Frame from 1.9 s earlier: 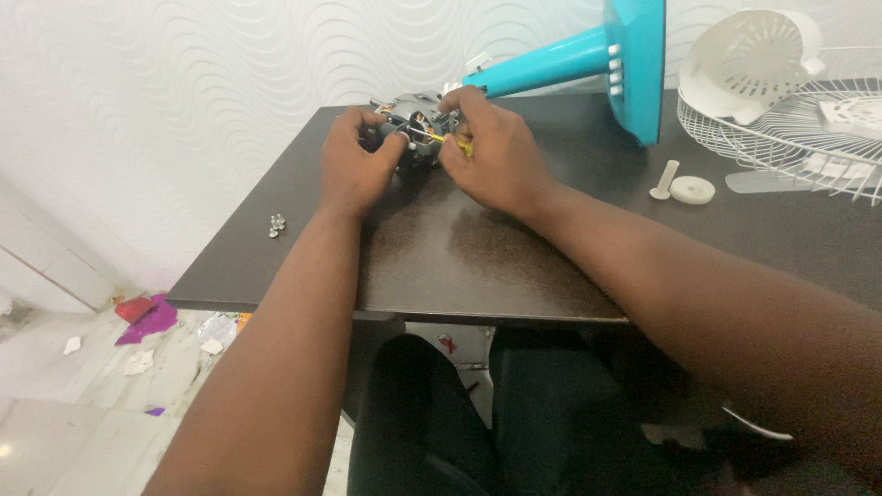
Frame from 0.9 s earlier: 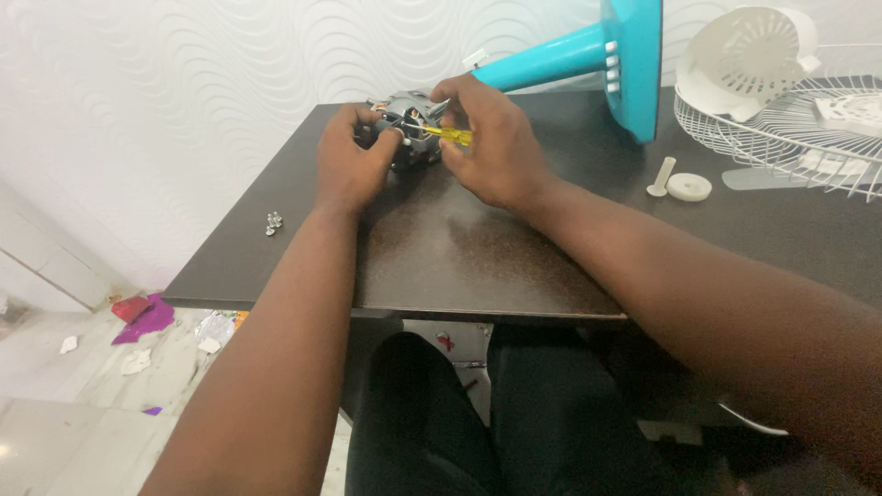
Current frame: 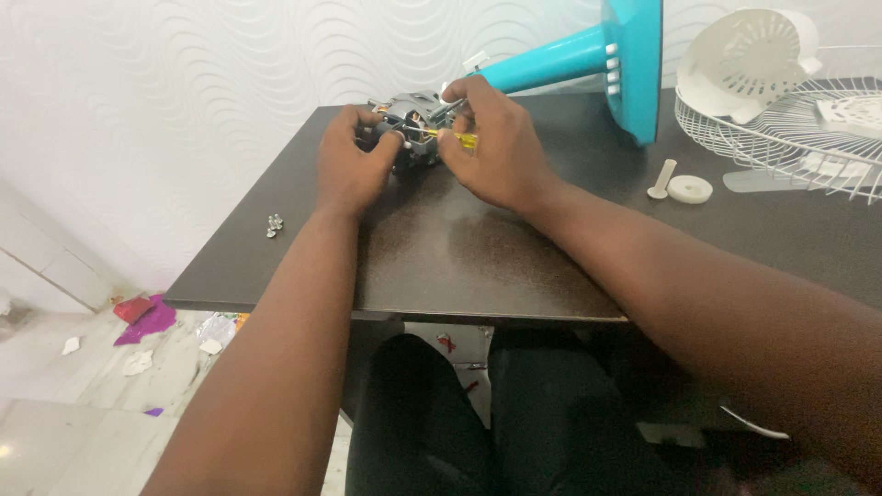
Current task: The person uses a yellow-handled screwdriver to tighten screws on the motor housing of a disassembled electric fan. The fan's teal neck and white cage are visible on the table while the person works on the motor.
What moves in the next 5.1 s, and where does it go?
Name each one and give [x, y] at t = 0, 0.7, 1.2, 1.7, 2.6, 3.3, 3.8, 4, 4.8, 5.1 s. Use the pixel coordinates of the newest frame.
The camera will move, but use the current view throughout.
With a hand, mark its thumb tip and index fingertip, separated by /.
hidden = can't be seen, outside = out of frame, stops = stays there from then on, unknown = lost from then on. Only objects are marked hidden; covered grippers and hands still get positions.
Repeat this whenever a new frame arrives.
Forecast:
left hand: [396, 136]/[378, 125] [394, 135]/[380, 119] [394, 137]/[378, 123] [394, 134]/[378, 119] [392, 135]/[378, 118] [413, 138]/[376, 123] [404, 145]/[381, 118] [402, 147]/[382, 118] [403, 145]/[376, 107] [405, 148]/[380, 108]
right hand: [444, 134]/[447, 94] [442, 146]/[436, 104] [448, 144]/[436, 99] [447, 146]/[441, 104] [446, 148]/[436, 100] [449, 145]/[449, 115] [447, 140]/[450, 123] [448, 137]/[450, 112] [453, 133]/[458, 120] [452, 131]/[455, 120]

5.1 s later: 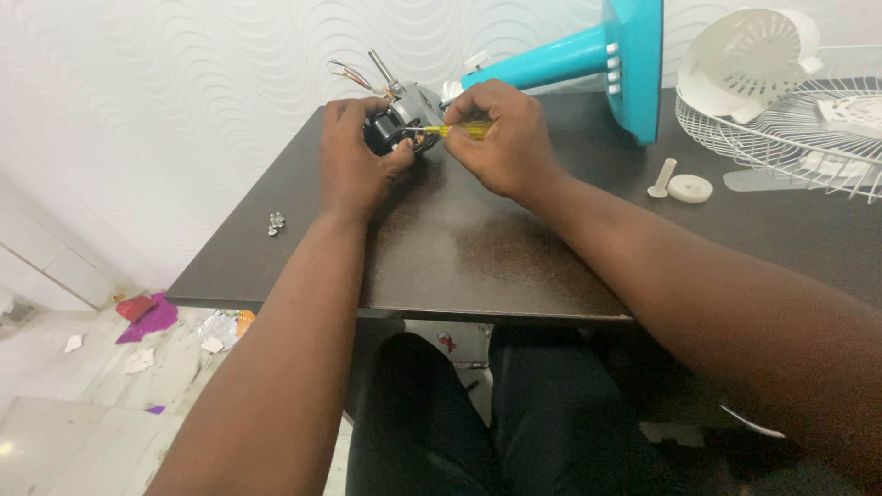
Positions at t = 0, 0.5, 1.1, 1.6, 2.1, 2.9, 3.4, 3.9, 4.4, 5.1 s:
yellow-handled screwdriver: [446, 130] [445, 128] [446, 111] [441, 117] stops
right hand: [453, 130]/[457, 119] [450, 130]/[453, 119] [444, 113]/[454, 98] [438, 118]/[446, 103] [435, 123]/[448, 113] stops

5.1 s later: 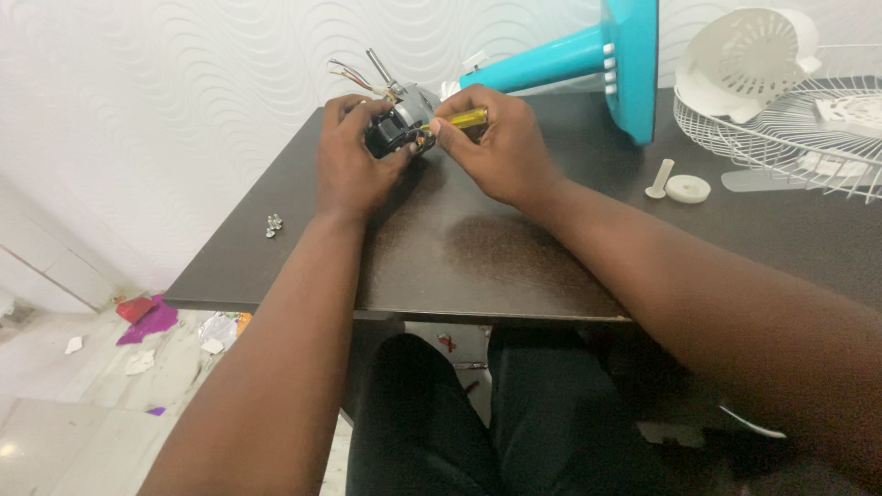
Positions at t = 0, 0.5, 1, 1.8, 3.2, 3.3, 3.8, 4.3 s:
left hand: [411, 149]/[387, 107] [402, 149]/[396, 108] [404, 140]/[373, 111] [414, 145]/[364, 129] [412, 143]/[375, 122] [412, 142]/[375, 121] [410, 142]/[380, 118] [410, 140]/[381, 118]
right hand: [434, 127]/[441, 120] [444, 125]/[451, 124] [443, 119]/[450, 115] [439, 128]/[447, 117] [440, 122]/[449, 113] [442, 124]/[446, 111] [440, 126]/[443, 86] [440, 132]/[440, 87]

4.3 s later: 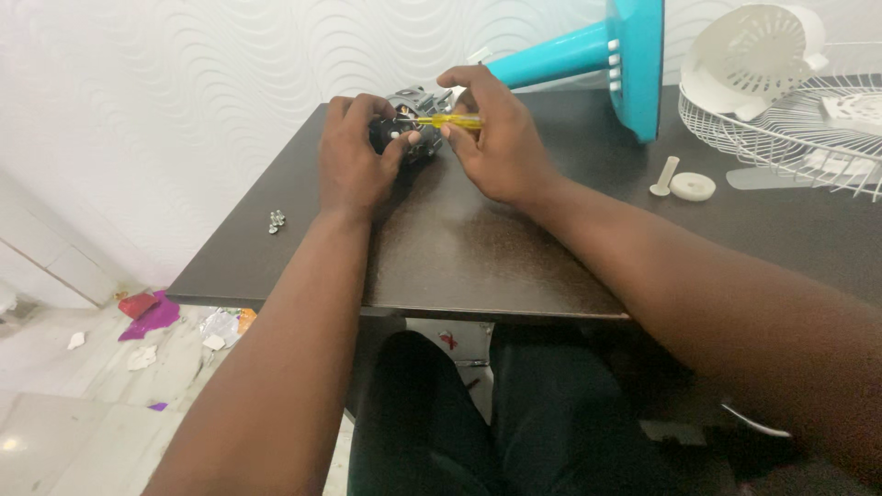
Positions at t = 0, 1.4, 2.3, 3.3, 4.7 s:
right hand: [445, 129]/[446, 83] [435, 130]/[445, 98] [441, 140]/[441, 99] [438, 133]/[444, 103] [445, 125]/[448, 95]

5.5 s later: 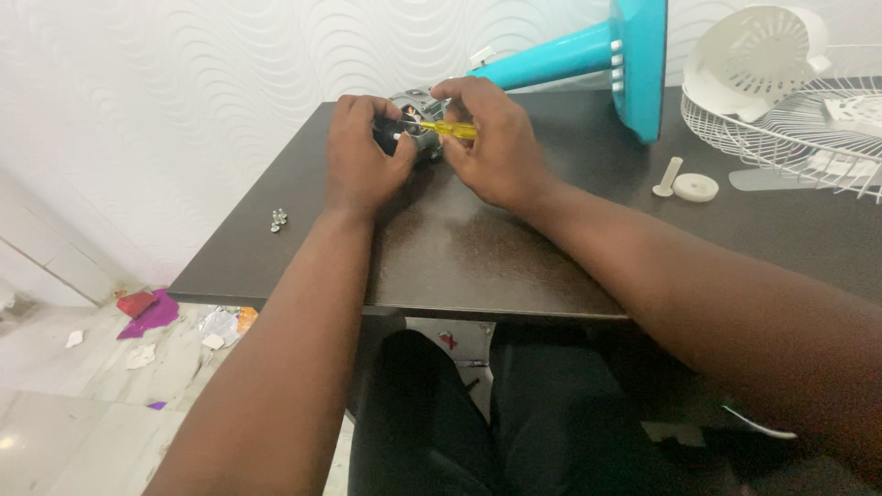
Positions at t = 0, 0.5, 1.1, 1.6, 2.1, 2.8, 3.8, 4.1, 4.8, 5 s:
yellow-handled screwdriver: [438, 127] [440, 128] [442, 122] [443, 153] [443, 166] [441, 164] [438, 164] [438, 164] [448, 130] [449, 135]
left hand: [402, 134]/[390, 114] [405, 131]/[388, 110] [406, 131]/[388, 107] [350, 118]/[347, 125] [365, 117]/[362, 134] [372, 111]/[371, 136] [368, 108]/[368, 133] [367, 108]/[373, 146] [413, 127]/[380, 122] [417, 132]/[382, 118]
right hand: [449, 138]/[438, 91] [440, 118]/[445, 96] [444, 126]/[447, 105] [454, 137]/[451, 131] [449, 153]/[448, 138] [436, 163]/[437, 134] [443, 173]/[427, 127] [436, 175]/[434, 135] [447, 141]/[456, 121] [446, 144]/[458, 124]

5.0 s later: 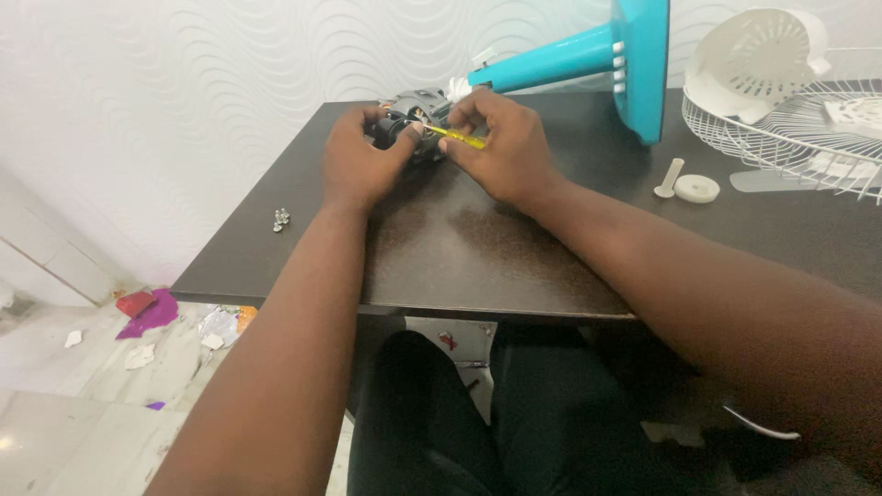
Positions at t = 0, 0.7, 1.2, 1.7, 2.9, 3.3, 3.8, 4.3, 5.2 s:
yellow-handled screwdriver: [448, 134] [450, 135] [447, 137] [448, 134] [439, 139] [435, 145] stops
left hand: [416, 130]/[381, 116] [404, 133]/[385, 117] [404, 133]/[384, 118] [403, 133]/[383, 118] [392, 132]/[384, 115] [383, 133]/[387, 119] [387, 133]/[393, 118] [378, 133]/[389, 111] [377, 121]/[395, 108]
right hand: [445, 143]/[457, 123] [450, 139]/[463, 131] [450, 139]/[463, 136] [449, 144]/[455, 123] [448, 144]/[447, 110] [446, 158]/[436, 111] [442, 157]/[435, 115] [441, 160]/[436, 126] [431, 155]/[438, 138]

